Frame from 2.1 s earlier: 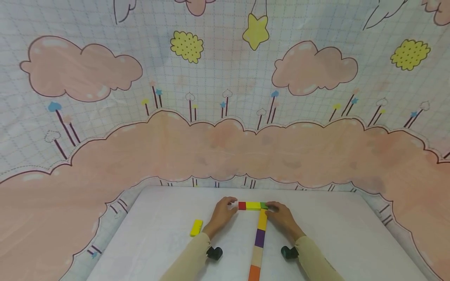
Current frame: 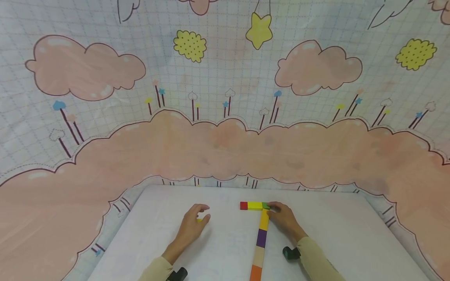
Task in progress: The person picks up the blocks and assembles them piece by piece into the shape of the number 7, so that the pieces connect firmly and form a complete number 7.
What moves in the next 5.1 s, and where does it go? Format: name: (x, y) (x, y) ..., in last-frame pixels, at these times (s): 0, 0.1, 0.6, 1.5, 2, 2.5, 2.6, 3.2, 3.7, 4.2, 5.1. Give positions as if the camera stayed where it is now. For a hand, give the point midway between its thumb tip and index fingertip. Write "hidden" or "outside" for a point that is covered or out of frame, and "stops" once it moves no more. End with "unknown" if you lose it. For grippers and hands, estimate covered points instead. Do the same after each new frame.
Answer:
yellow rectangular block: (199, 222) (199, 222) (199, 222) (199, 226) (198, 226) (197, 224) (198, 222) (203, 217) (211, 212) (218, 208) (225, 204)
left hand: (205, 211) (204, 213) (197, 221) (195, 226) (192, 228) (192, 225) (192, 224) (198, 218) (205, 214) (212, 210) (220, 205)

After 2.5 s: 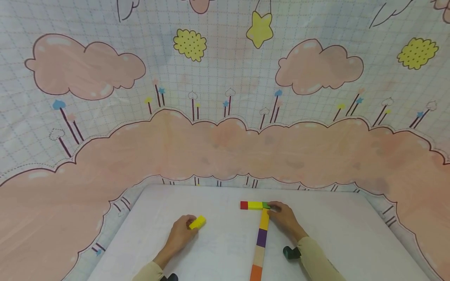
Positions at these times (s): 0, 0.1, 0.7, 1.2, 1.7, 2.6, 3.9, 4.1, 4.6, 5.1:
yellow rectangular block: (198, 223) (198, 222) (203, 216) (211, 212) (218, 208) (225, 204) (231, 205) (233, 205) (233, 205) hidden
left hand: (192, 224) (193, 223) (199, 218) (205, 213) (212, 209) (220, 205) (225, 204) stops

